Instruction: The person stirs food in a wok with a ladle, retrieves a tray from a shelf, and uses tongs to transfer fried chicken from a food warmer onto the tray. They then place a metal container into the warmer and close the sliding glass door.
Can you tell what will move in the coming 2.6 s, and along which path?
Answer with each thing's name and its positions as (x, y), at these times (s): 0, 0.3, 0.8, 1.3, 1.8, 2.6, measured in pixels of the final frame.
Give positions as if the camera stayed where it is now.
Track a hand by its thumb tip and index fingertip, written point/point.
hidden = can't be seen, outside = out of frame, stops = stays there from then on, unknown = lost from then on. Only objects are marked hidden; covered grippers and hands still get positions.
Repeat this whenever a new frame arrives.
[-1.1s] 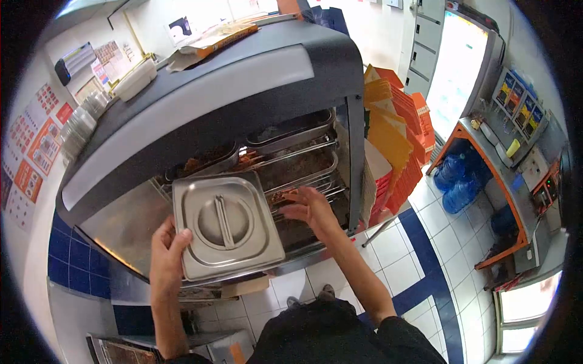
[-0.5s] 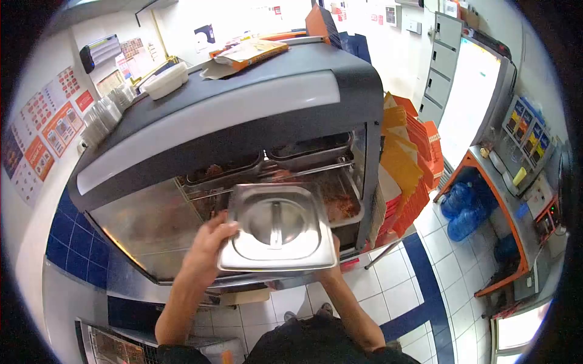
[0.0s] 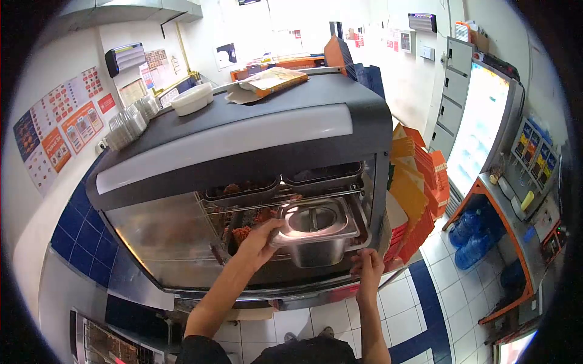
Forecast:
square steel container with lid: (315, 229) (327, 227) (322, 215) hidden hidden hidden
metal tray with fried chicken: (287, 227) (293, 232) (293, 232) (280, 215) (261, 222) (254, 217)
sliding glass warmer door: (164, 240) (164, 240) (164, 240) (164, 240) (142, 243) (217, 245)
left hand: (280, 221)/(284, 222) (292, 217)/(295, 219) (296, 206)/(293, 203) (261, 264)/(260, 257) (211, 261)/(205, 255) (299, 252)/(295, 243)
right hand: (365, 251)/(358, 256) (357, 252)/(345, 255) (344, 252)/(339, 255) (328, 225)/(323, 227) (320, 199)/(316, 195) (364, 245)/(365, 241)

